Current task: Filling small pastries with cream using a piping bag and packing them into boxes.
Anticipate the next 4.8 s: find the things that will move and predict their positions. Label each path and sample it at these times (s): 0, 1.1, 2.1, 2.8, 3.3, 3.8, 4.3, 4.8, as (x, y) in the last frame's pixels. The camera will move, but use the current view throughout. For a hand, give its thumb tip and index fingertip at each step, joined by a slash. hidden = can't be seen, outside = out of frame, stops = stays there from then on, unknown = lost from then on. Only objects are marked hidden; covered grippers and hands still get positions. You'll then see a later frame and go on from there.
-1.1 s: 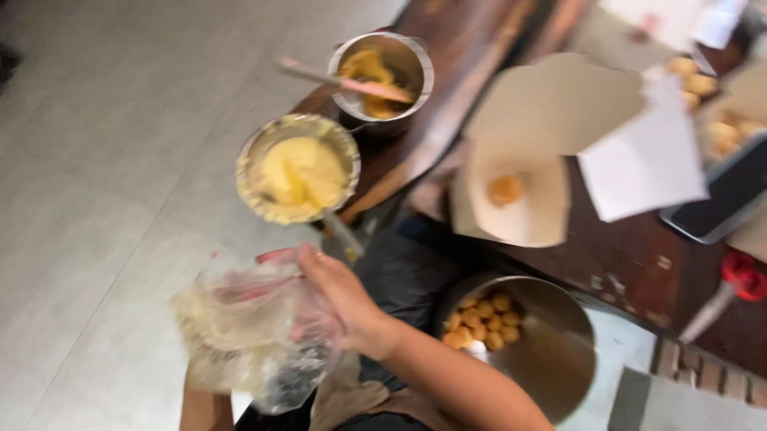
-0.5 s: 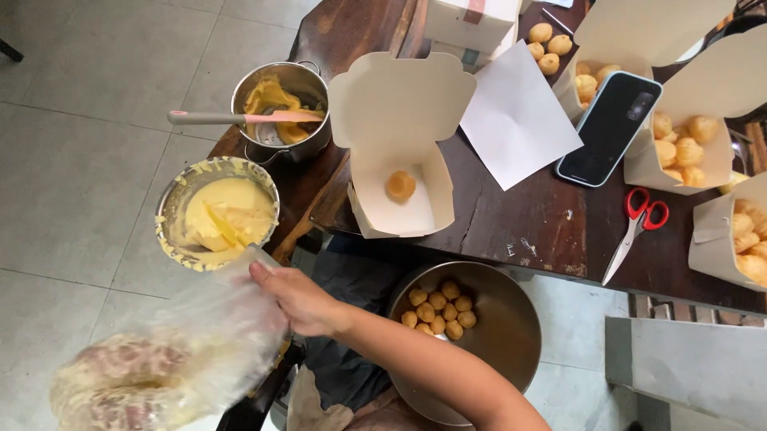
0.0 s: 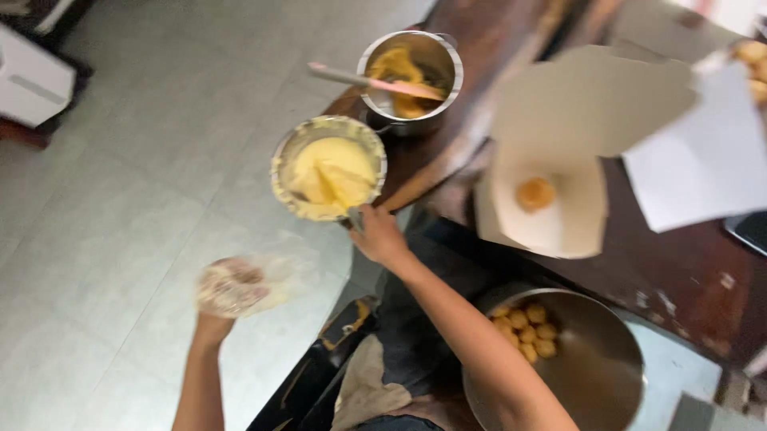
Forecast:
clear plastic piping bag: (246, 285) (291, 233) (300, 230) (322, 240) (293, 229) (313, 235) (294, 229) (294, 228)
yellow spatula with grey handle: (340, 204) (346, 189) (391, 204) (354, 222) (359, 212) (339, 220) (347, 197) (357, 208)
left hand: (260, 296)/(244, 274) (300, 241)/(295, 225) (306, 232)/(305, 213) (325, 240)/(322, 220) (299, 231)/(299, 217) (320, 239)/(317, 222) (305, 225)/(298, 210) (307, 232)/(294, 210)
right hand: (352, 234)/(360, 212) (384, 215)/(371, 192) (427, 244)/(427, 213) (390, 269)/(391, 236) (388, 246)/(389, 220) (366, 255)/(370, 232) (392, 220)/(384, 198) (393, 240)/(389, 218)

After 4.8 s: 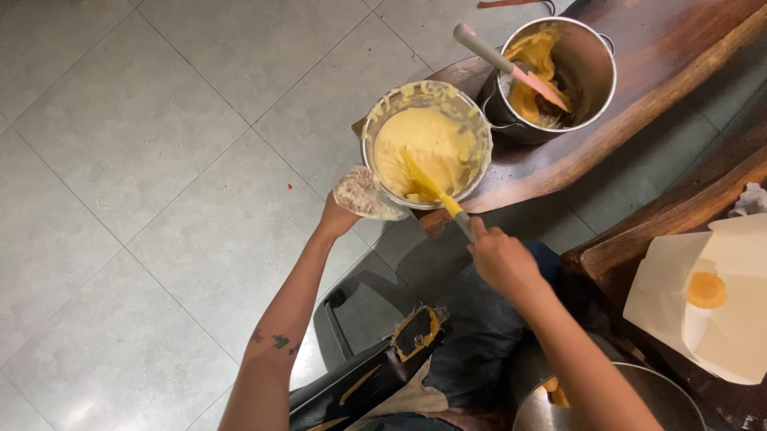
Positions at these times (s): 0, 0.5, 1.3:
yellow spatula with grey handle: (446, 200) (456, 213) (444, 223)
metal bowl of pale yellow cream: (425, 145) (436, 168) (439, 167)
right hand: (474, 248)/(476, 223) (479, 266)/(485, 239) (461, 255)/(459, 238)

